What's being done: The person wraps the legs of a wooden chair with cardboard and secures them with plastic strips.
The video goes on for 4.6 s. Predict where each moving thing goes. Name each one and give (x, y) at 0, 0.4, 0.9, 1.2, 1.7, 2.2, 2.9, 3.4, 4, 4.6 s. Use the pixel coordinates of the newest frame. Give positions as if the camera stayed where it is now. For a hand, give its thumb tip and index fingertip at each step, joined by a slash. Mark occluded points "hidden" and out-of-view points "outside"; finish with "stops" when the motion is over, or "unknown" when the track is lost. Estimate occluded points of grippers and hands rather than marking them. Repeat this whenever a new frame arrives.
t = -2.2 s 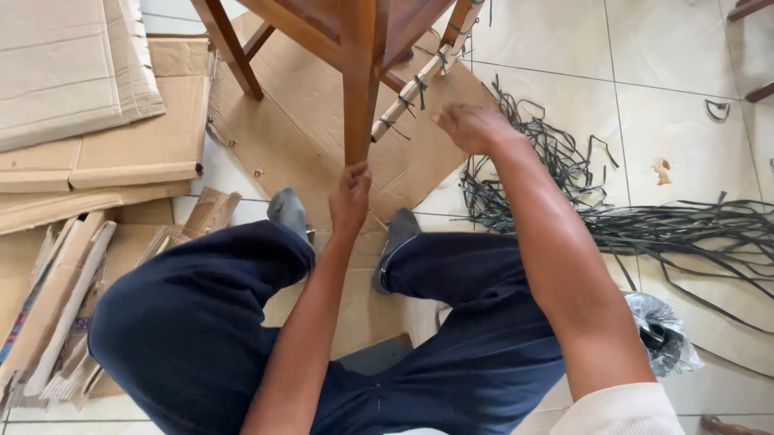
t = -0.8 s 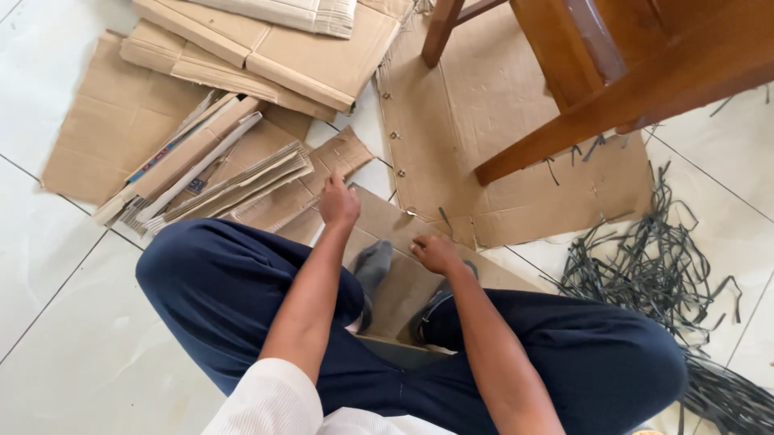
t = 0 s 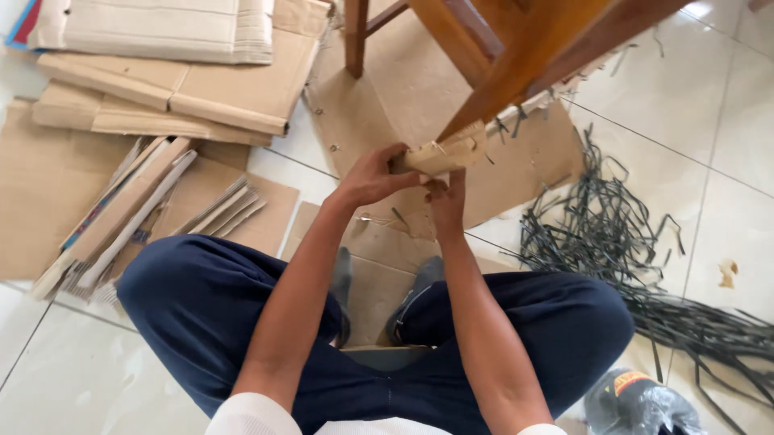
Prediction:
small brown cardboard piece: (443, 155) (465, 146) (463, 137) (465, 121) (467, 128) (451, 141) stops
black plastic strip: hidden hidden hidden hidden hidden hidden hidden (525, 229) (491, 189) (489, 177)
left hand: (421, 178)/(408, 155) (459, 167)/(459, 131) (457, 152)/(461, 129) (462, 125)/(458, 95) (470, 144)/(475, 108) (470, 148)/(467, 124) (426, 201)/(411, 184) (447, 234)/(457, 210) (477, 200)/(497, 178) (472, 167)/(465, 168)
right hand: (428, 181)/(441, 160) (465, 165)/(480, 144) (471, 151)/(492, 127) (473, 123)/(497, 109) (466, 123)/(480, 116) (465, 151)/(472, 148) (497, 232)/(504, 231) (516, 230)/(525, 230) (491, 197)/(492, 199) (514, 184)/(508, 185)

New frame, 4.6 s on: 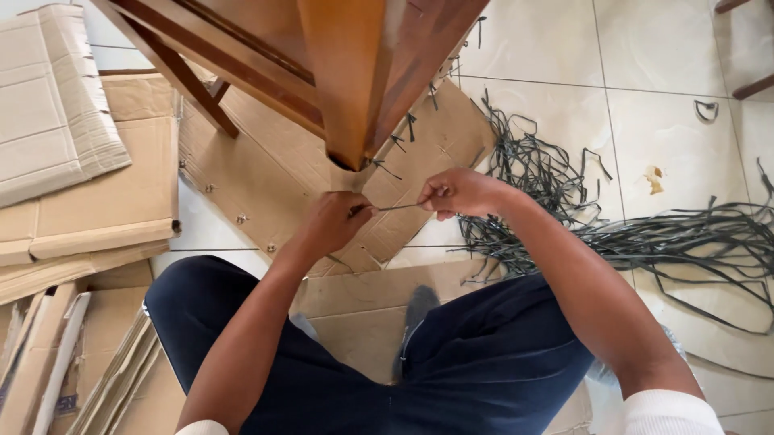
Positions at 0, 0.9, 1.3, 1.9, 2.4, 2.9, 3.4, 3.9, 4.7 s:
small brown cardboard piece: (347, 179) (351, 179) (353, 179) (347, 191) (346, 197) (345, 195) (346, 193) stops
black plastic strip: (397, 208) (370, 175) (372, 179) (320, 151) (316, 150) (313, 164) (321, 166) (333, 180) (356, 204)
left hand: (374, 210)/(369, 211) (356, 189)/(334, 147) (355, 193)/(345, 153) (331, 193)/(336, 152) (325, 152)/(333, 156) (306, 158)/(318, 164) (311, 164)/(320, 172) (328, 190)/(328, 192) (361, 216)/(355, 217)
right hand: (425, 203)/(421, 203) (354, 185)/(355, 154) (344, 184)/(346, 169) (343, 189)/(344, 170) (341, 190)/(348, 173) (343, 190)/(355, 158) (353, 189)/(367, 174) (375, 196)/(373, 189) (358, 192)/(353, 197)

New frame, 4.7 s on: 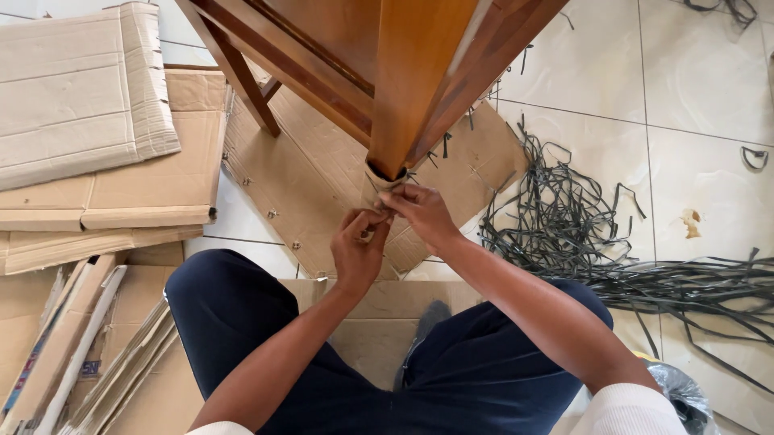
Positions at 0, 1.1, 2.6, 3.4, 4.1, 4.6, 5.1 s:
black plastic strip: (383, 208) (386, 204) (384, 193) (376, 193) (375, 193) (378, 187) (379, 186)
left hand: (388, 219)/(382, 220) (376, 207)/(375, 213) (371, 197)/(374, 196) (382, 217)/(377, 214) (356, 197)/(357, 196) (357, 185)/(356, 185) (357, 192)/(362, 185)
right hand: (386, 196)/(382, 201) (387, 200)/(391, 205) (391, 201)/(395, 193) (392, 207)/(391, 200) (396, 199)/(397, 197) (407, 199)/(402, 195) (409, 201)/(401, 192)

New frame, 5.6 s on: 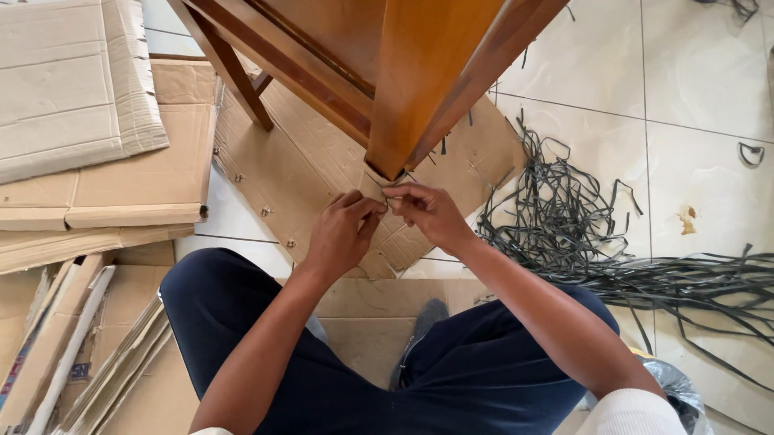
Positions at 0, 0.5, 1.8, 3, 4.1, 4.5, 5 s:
left hand: (377, 215)/(381, 210) (379, 204)/(380, 196) (376, 200)/(376, 191) (377, 196)/(378, 194) (360, 176)/(365, 179) (370, 189)/(369, 190) (410, 223)/(405, 215)
right hand: (395, 204)/(385, 196) (385, 203)/(386, 197) (396, 195)/(397, 191) (389, 202)/(383, 198) (402, 201)/(405, 199) (403, 209)/(406, 206) (425, 212)/(427, 211)

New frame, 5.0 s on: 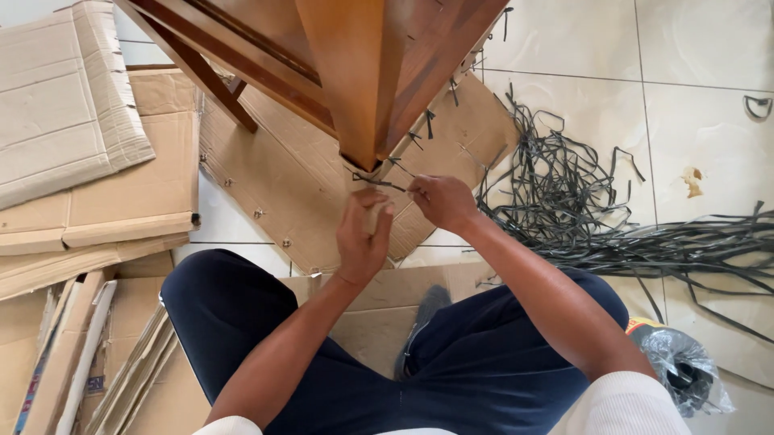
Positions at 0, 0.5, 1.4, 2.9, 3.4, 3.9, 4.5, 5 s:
black plastic strip: hidden (444, 243) (463, 244) (443, 210) (397, 196) (442, 118) (406, 145) (389, 158)
left hand: (389, 206)/(383, 199) (441, 248)/(439, 236) (437, 265)/(436, 251) (425, 213)/(422, 216) (372, 197)/(371, 205) (338, 140)/(334, 127) (344, 148)/(346, 143) (339, 170)/(340, 172)
right hand: (411, 193)/(413, 192) (450, 231)/(452, 222) (496, 236)/(496, 224) (457, 202)/(445, 176) (419, 196)/(424, 195) (454, 120)/(463, 119) (395, 142)/(399, 151) (395, 154)/(394, 163)

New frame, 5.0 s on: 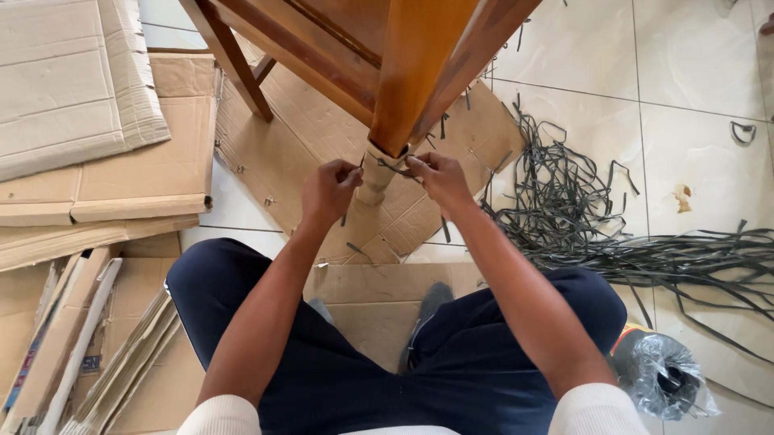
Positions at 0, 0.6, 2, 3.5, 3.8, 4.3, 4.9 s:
black plastic strip: (405, 163) (378, 209) (377, 209) (370, 200) stops
left hand: (358, 170)/(357, 172) (369, 188)/(370, 196) (370, 199)/(369, 202) (370, 207)/(375, 204) (365, 215)/(367, 210) (363, 201)/(363, 206) (361, 195)/(367, 199)
right hand: (411, 159)/(409, 168) (394, 190)/(391, 191) (380, 208)/(374, 207) (378, 212)/(379, 197) (377, 211)/(370, 197) (376, 209)/(373, 200) (376, 203)/(383, 197)

